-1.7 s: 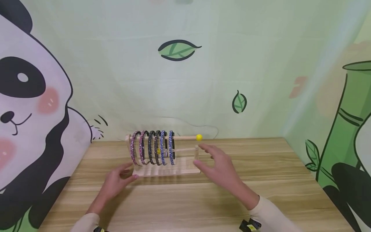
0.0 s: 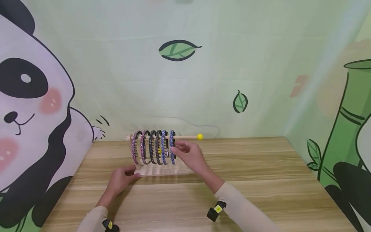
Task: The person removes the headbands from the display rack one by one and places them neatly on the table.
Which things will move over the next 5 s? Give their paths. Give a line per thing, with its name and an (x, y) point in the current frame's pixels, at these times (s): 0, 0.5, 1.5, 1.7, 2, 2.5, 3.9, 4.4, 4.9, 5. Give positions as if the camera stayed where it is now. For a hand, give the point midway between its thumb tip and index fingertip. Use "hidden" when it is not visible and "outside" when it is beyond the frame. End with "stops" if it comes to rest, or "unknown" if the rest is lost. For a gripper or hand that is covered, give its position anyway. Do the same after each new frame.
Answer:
blue rhinestone headband: (172, 147) (172, 147) (174, 143) (175, 141) (175, 139) (179, 134) (201, 126) (216, 125) (231, 124) (234, 125)
right hand: (172, 143) (171, 145) (174, 142) (174, 140) (174, 138) (178, 134) (197, 126) (210, 123) (223, 122) (226, 123)

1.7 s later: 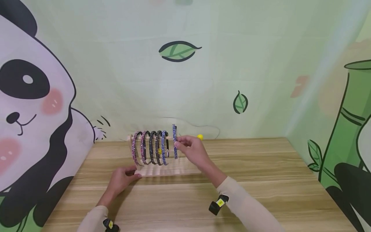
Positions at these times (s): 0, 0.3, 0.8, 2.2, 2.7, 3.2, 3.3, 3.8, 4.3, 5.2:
blue rhinestone headband: (175, 141) (175, 139) (179, 135) (201, 127) (216, 125) (231, 125) (234, 126) (250, 131) (263, 137) (275, 144)
right hand: (174, 140) (174, 139) (178, 134) (197, 127) (210, 124) (223, 123) (226, 123) (239, 125) (249, 130) (257, 137)

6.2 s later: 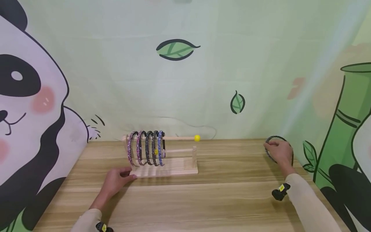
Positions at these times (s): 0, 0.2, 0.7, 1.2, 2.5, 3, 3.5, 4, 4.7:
blue rhinestone headband: (278, 150) (279, 152) (281, 156) (281, 159) stops
right hand: (258, 142) (259, 143) (260, 147) (259, 150) (259, 145) (254, 135) (242, 132) (224, 136) (202, 142)

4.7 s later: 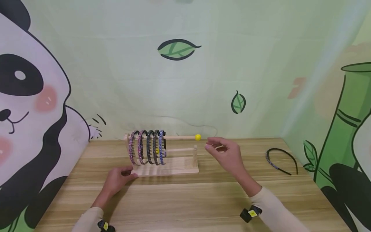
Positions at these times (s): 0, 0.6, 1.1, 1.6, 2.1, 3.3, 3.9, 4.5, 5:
blue rhinestone headband: (162, 147) (162, 147) (162, 147) (162, 147) (160, 148) (163, 144) (165, 141) (168, 137) (174, 134)
right hand: (203, 141) (183, 143) (171, 143) (162, 144) (160, 143) (163, 141) (164, 138) (168, 135) (174, 131)

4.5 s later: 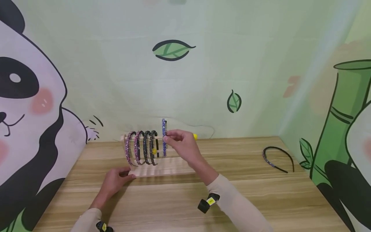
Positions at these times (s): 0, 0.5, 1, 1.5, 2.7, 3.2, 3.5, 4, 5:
blue rhinestone headband: (165, 137) (171, 134) (180, 131) (188, 131) (207, 130) (219, 132) (225, 133) (234, 136) (246, 145)
right hand: (164, 135) (170, 131) (178, 129) (185, 128) (201, 127) (211, 127) (214, 128) (221, 129) (229, 137)

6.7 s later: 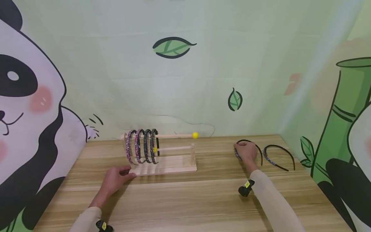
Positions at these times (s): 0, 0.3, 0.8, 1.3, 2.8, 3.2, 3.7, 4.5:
right hand: (230, 143) (231, 143) (231, 145) (230, 136) (192, 127) (177, 134) (164, 138) (154, 140)

